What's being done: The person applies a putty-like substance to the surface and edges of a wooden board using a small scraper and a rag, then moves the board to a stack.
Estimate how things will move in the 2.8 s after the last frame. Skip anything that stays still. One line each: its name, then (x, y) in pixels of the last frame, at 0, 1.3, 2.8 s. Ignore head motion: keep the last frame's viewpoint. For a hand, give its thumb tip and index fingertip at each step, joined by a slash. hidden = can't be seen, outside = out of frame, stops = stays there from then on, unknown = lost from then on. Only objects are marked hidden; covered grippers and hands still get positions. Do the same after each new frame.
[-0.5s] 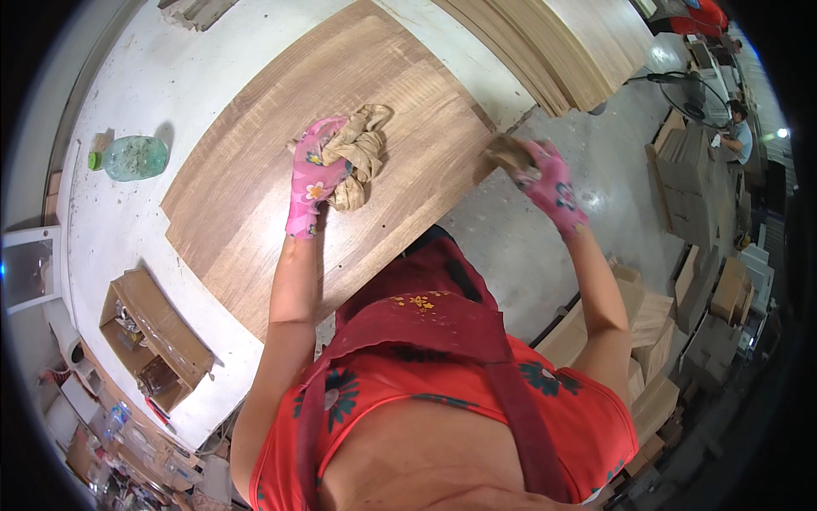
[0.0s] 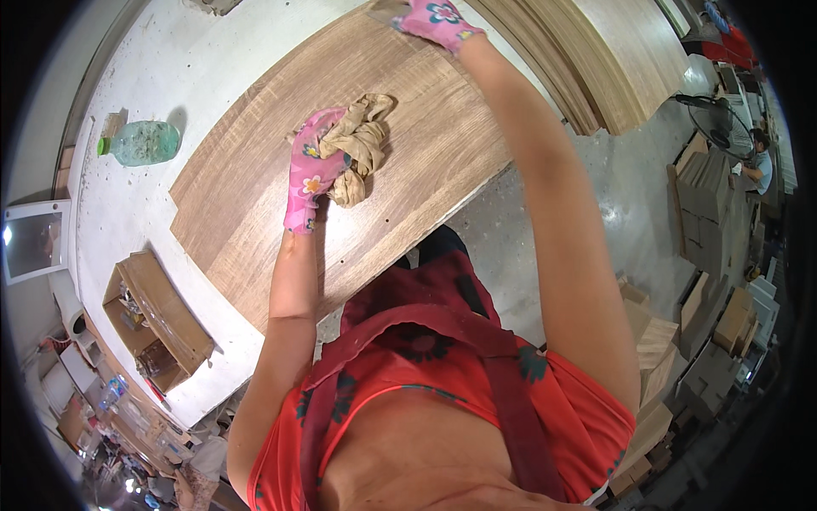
crumpled beige rag: (357, 144) (347, 130) (267, 195)
small brown scraper pad: (387, 11) (495, 160) (444, 193)
large wood-grain board: (340, 166) (339, 179) (320, 212)
left hand: (350, 144)/(347, 112) (338, 125)/(329, 100) (264, 203)/(242, 175)
right hand: (396, 26)/(402, 15) (480, 186)/(506, 161) (462, 206)/(442, 181)

